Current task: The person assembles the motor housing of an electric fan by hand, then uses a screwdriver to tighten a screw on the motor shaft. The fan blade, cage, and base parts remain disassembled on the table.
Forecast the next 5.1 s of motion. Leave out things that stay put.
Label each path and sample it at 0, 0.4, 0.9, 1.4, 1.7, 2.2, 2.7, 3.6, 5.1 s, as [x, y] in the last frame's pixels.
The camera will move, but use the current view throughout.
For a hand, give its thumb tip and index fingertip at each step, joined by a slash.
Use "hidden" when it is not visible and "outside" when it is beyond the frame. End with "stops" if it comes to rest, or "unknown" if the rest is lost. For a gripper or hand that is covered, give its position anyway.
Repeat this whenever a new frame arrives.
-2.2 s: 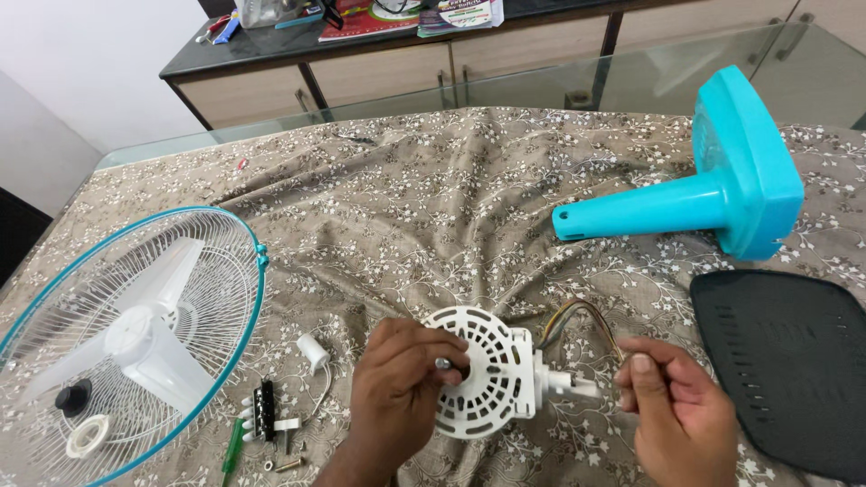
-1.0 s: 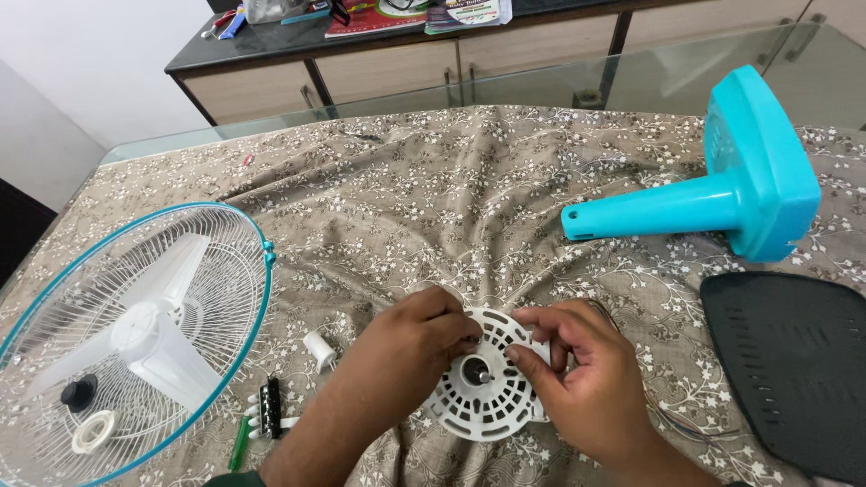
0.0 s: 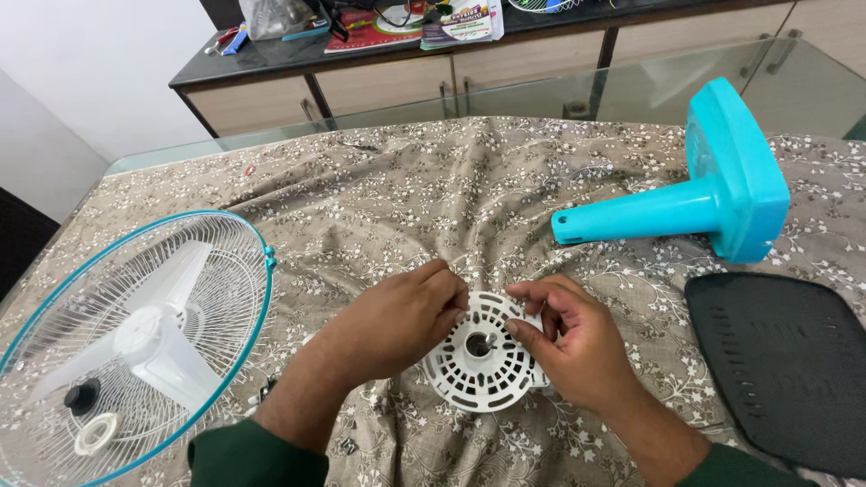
white fan motor housing with wires: [483, 353] [487, 346] [490, 347] [489, 361] [489, 357] [496, 354] [504, 350] [507, 352] [499, 367]
small metal screw: [480, 380] hidden hidden hidden hidden hidden hidden [512, 351] [502, 375]
left hand: [456, 317]/[446, 309] [356, 373]/[348, 372] [327, 368]/[333, 365] [506, 360]/[519, 325] [498, 340]/[508, 319] [502, 318]/[506, 315] [509, 316]/[512, 318] [512, 318]/[516, 324] [513, 309]/[519, 312]
right hand: [508, 329]/[509, 294] [518, 319]/[520, 286] [520, 317]/[520, 284] [515, 322]/[514, 289] [519, 313]/[516, 283] [526, 300]/[531, 262] [539, 357]/[529, 334] [530, 368]/[524, 352] [518, 378]/[510, 366]

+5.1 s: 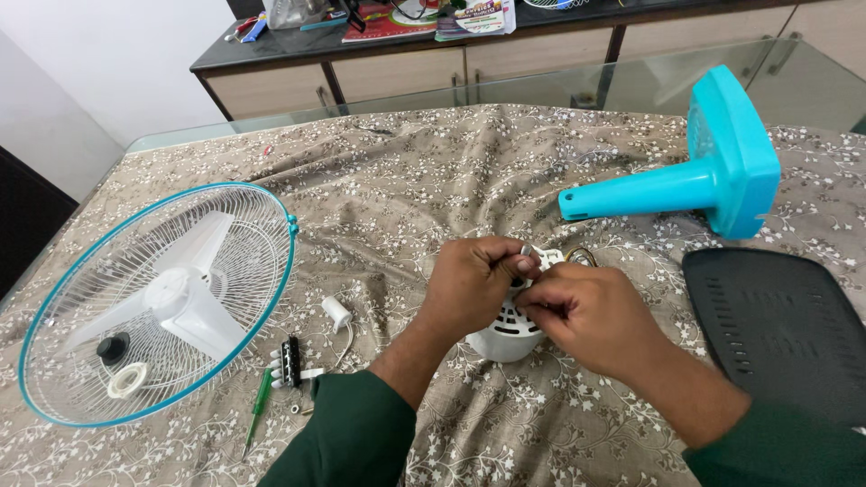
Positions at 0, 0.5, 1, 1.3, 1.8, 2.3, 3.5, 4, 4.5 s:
white fan motor housing with wires: [511, 307] [512, 306] [508, 308] [507, 308] [507, 311] [510, 310] [408, 283] [263, 334] [193, 367]
green screwdriver: [258, 406] [258, 406] [258, 406] [258, 406] [258, 406] [258, 406] [258, 406] [258, 406] [285, 416]
small metal screw: [516, 306] [520, 315] hidden hidden hidden hidden [390, 290] [245, 342] [182, 380]
left hand: [526, 255]/[531, 260] [528, 259]/[531, 261] [527, 259]/[532, 261] [525, 256]/[531, 259] [528, 256]/[533, 258] [528, 257]/[531, 258] [387, 226]/[397, 234] [225, 275]/[242, 280] [159, 308]/[178, 311]
right hand: [528, 315]/[522, 305] [529, 320]/[521, 305] [529, 319]/[520, 305] [527, 321]/[529, 307] [522, 315]/[523, 306] [528, 318]/[523, 307] [494, 465]/[474, 422] outside/[334, 463] [243, 463]/[205, 451]

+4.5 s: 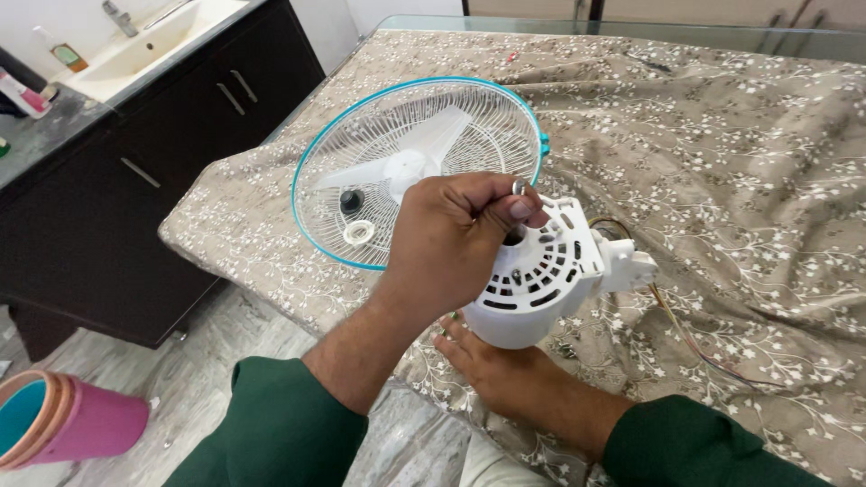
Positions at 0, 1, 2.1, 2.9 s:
white fan motor housing with wires: [530, 271] [642, 284] outside outside
green screwdriver: [478, 329] [531, 380] outside outside
small metal screw: [516, 277] [640, 287] outside outside
left hand: [524, 198]/[535, 208] [665, 208]/[665, 214] outside outside
right hand: [468, 361]/[441, 333] [571, 456]/[550, 439] outside outside

